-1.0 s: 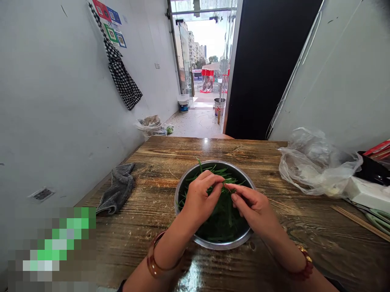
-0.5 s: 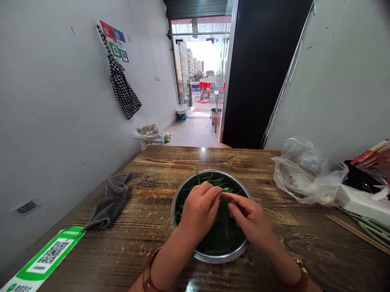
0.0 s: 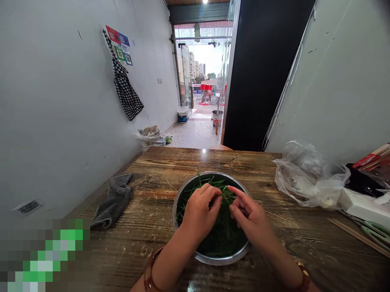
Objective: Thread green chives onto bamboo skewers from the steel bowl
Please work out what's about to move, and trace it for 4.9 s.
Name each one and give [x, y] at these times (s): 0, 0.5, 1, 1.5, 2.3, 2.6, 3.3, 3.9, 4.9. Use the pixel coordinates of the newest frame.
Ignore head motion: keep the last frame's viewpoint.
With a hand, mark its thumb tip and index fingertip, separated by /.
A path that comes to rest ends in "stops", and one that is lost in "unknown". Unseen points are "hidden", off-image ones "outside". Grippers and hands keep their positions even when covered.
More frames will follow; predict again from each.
thin bamboo skewer: hidden hidden hidden [233, 200] [233, 197] [232, 200] [233, 198] [227, 206] [226, 203]
folded green chive: [226, 194] [233, 200] [238, 203] [244, 200] [242, 199] [239, 202] [244, 200] [236, 204] [233, 205]
left hand: [218, 197]/[222, 199] [226, 203]/[232, 206] [214, 199]/[217, 197] [210, 193]/[213, 192] [215, 192]/[217, 197] [216, 194]/[218, 199] [207, 187]/[213, 179] [217, 196]/[220, 199] [217, 197]/[222, 195]
right hand: [230, 205]/[227, 188] [233, 204]/[229, 195] [232, 206]/[230, 202] [237, 201]/[234, 198] [235, 202]/[230, 196] [234, 204]/[227, 197] [238, 201]/[233, 196] [231, 208]/[224, 201] [228, 209]/[221, 200]

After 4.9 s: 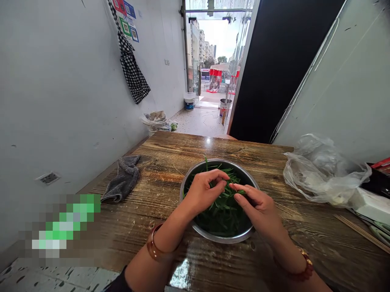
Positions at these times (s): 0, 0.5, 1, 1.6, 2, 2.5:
thin bamboo skewer: [233, 189] [233, 187] [235, 186] [238, 188] [248, 212] [271, 225]
left hand: [224, 183]/[229, 182] [225, 182]/[230, 182] [226, 184]/[232, 182] [226, 184]/[230, 185] [224, 191]/[229, 188] [186, 262]/[185, 237]
right hand: [235, 195]/[229, 186] [235, 195]/[228, 187] [236, 194]/[232, 182] [236, 193]/[237, 175] [242, 189]/[241, 171] [310, 215]/[295, 192]

